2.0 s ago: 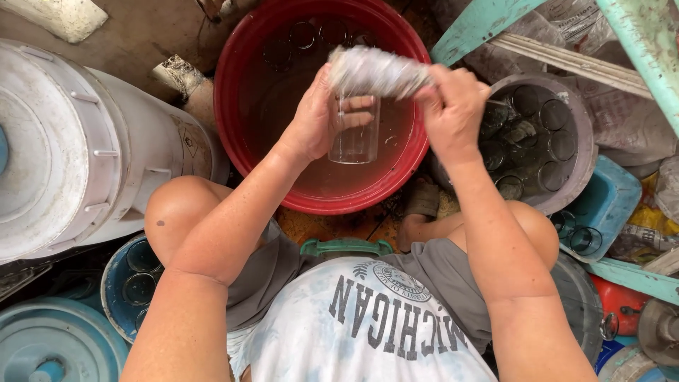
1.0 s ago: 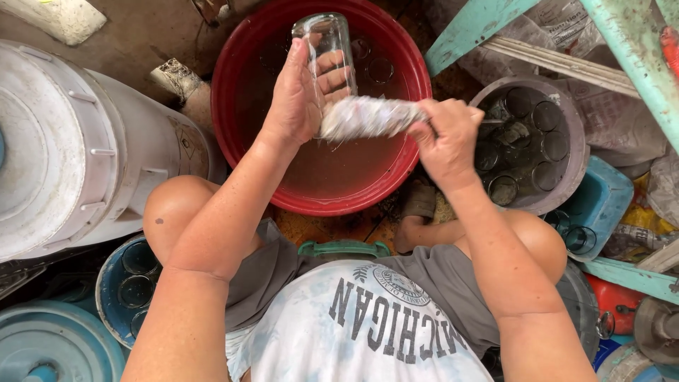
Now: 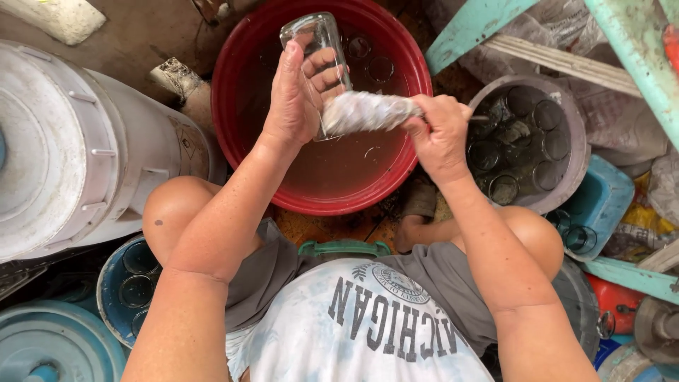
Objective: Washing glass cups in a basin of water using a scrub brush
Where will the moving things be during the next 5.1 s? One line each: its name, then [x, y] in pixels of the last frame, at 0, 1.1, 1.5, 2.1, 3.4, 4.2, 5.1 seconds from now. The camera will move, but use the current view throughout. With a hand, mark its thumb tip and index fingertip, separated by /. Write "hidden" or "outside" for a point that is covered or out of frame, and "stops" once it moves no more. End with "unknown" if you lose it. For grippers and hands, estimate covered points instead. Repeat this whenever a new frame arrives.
clear drinking glass: [319, 72] [349, 102] [350, 107] [337, 86] [331, 78] [354, 110] [350, 105]
cloth-wrapped scrub brush: [384, 112] [384, 94] [382, 87] [390, 108] [394, 101] [401, 69] [405, 89]
left hand: [290, 45]/[311, 36] [326, 63]/[354, 58] [329, 64]/[363, 70] [316, 53]/[340, 48] [294, 44]/[324, 40] [334, 69]/[359, 70] [334, 69]/[360, 71]
right hand: [408, 122]/[406, 110] [410, 109]/[407, 97] [409, 99]/[405, 93] [416, 122]/[413, 112] [419, 117]/[419, 103] [424, 90]/[423, 72] [433, 106]/[430, 93]

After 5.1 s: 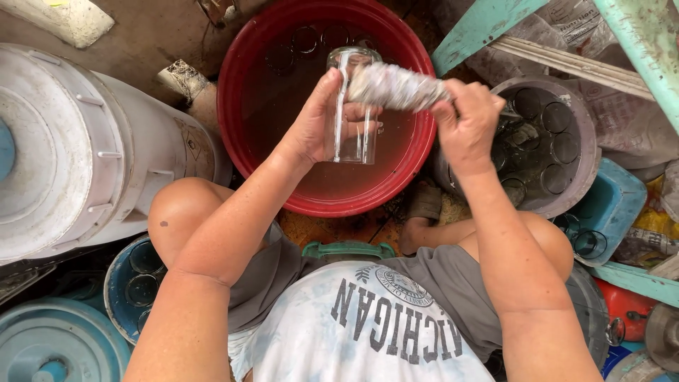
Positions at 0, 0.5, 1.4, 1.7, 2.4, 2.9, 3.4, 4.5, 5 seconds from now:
clear drinking glass: [353, 106] [338, 78] [354, 100] [353, 102] [350, 90] [345, 84] [327, 71] [335, 83] [353, 106]
cloth-wrapped scrub brush: [410, 90] [392, 128] [392, 96] [367, 126] [395, 111] [383, 135] [391, 123] [384, 127] [406, 73]
left hand: [337, 70]/[363, 72] [307, 46]/[335, 47] [332, 60]/[357, 59] [334, 66]/[358, 65] [329, 56]/[349, 57] [319, 49]/[348, 54] [298, 46]/[327, 35] [305, 55]/[338, 47] [327, 67]/[351, 68]
right hand: [437, 109]/[436, 95] [416, 137]/[414, 122] [420, 112]/[415, 96] [389, 133]/[389, 110] [421, 124]/[420, 111] [407, 144]/[402, 127] [415, 134]/[412, 123] [406, 135]/[398, 121] [429, 95]/[431, 79]

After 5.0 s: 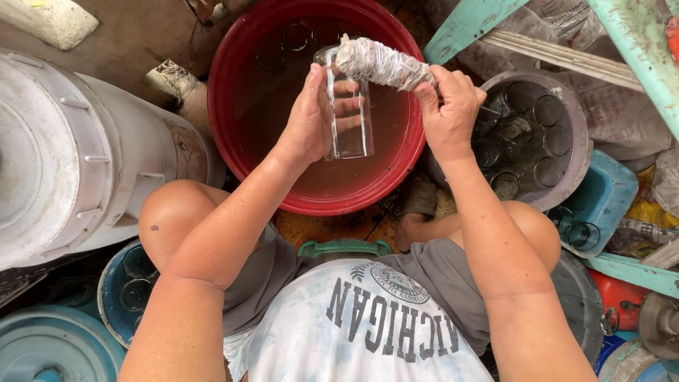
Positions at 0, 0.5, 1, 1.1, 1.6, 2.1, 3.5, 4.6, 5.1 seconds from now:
clear drinking glass: [345, 104] [357, 116] [362, 120] [363, 118] [353, 121] [353, 116] [324, 81] [306, 64] [315, 68]
cloth-wrapped scrub brush: [397, 69] [368, 96] [369, 97] [401, 64] [403, 79] [374, 119] [404, 101] [407, 104] [379, 128]
left hand: [317, 64]/[341, 65] [338, 77]/[351, 72] [344, 86]/[352, 74] [340, 85]/[355, 79] [329, 78]/[363, 80] [335, 78]/[357, 80] [294, 51]/[322, 44] [272, 37]/[294, 28] [282, 43]/[310, 29]
right hand: [421, 91]/[423, 75] [387, 112]/[401, 86] [388, 113]/[405, 88] [418, 86]/[435, 68] [423, 100]/[416, 84] [389, 133]/[396, 107] [425, 114]/[425, 98] [427, 119]/[429, 102] [398, 140]/[399, 119]

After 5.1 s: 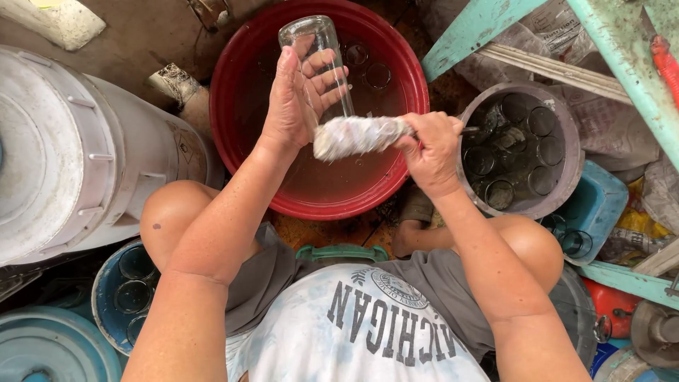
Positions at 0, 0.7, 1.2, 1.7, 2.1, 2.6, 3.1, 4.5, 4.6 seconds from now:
clear drinking glass: [317, 74] [357, 126] [352, 124] [355, 121] [351, 121] [335, 101] [313, 86] [299, 159] [301, 161]
cloth-wrapped scrub brush: [378, 134] [372, 99] [376, 104] [410, 80] [405, 92] [392, 134] [488, 125] [489, 146] [489, 147]
left hand: [287, 50]/[314, 38] [348, 91]/[355, 82] [330, 87]/[365, 94] [342, 85]/[361, 81] [330, 79]/[364, 90] [310, 66]/[346, 66] [285, 62]/[300, 57] [295, 140]/[279, 154] [296, 141]/[280, 156]
right hand: [397, 145]/[397, 125] [388, 117]/[398, 93] [401, 116]/[403, 100] [432, 98]/[433, 84] [429, 107]/[427, 96] [414, 145]/[404, 136] [492, 131]/[510, 140] [507, 153]/[512, 158] [506, 153]/[512, 161]

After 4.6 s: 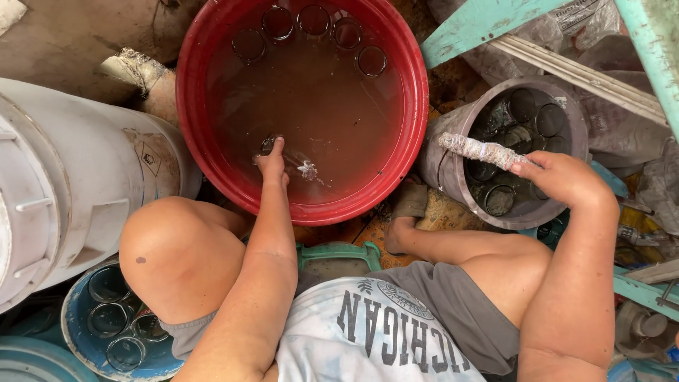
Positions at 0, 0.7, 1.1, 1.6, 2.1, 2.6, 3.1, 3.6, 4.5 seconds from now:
clear drinking glass: [286, 158] [296, 100] [269, 55] [319, 85] [343, 95] [337, 103] [338, 102] [327, 86] [326, 87]
cloth-wrapped scrub brush: [494, 155] [456, 146] [424, 158] [386, 139] [368, 117] [345, 126] [346, 129] [349, 120] [350, 107]
left hand: [280, 137]/[263, 152] [295, 89]/[252, 79] [251, 42]/[201, 14] [284, 74]/[274, 61] [331, 65]/[304, 46] [312, 86]/[335, 48] [305, 79]/[339, 49] [310, 58]/[298, 18] [290, 51]/[297, 32]
right hand: [513, 165]/[517, 170] [482, 170]/[477, 163] [449, 186]/[452, 186] [413, 175]/[416, 143] [389, 157]/[402, 137] [374, 165]/[362, 170] [369, 171]/[350, 177] [375, 156]/[362, 155] [371, 145]/[383, 132]

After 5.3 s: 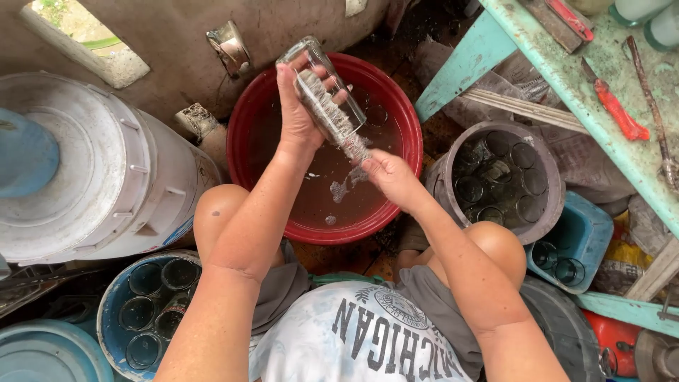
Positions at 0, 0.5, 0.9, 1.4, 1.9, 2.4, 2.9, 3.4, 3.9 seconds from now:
clear drinking glass: [321, 90] [319, 91] [329, 96] [331, 96] [329, 96] [334, 97] [333, 100] [323, 92] [318, 90]
left hand: [281, 67]/[307, 56] [274, 68]/[305, 58] [283, 75]/[321, 70] [291, 77]/[341, 80] [294, 76]/[324, 62] [298, 80]/[320, 72] [299, 80]/[325, 77] [280, 73]/[308, 63] [279, 74]/[306, 65]
right hand: [363, 161]/[354, 162] [362, 160]/[379, 173] [356, 167]/[345, 175] [363, 161]/[352, 170] [360, 159]/[348, 162] [365, 153]/[366, 144] [362, 155]/[360, 148] [360, 159]/[354, 155] [355, 161]/[352, 157]

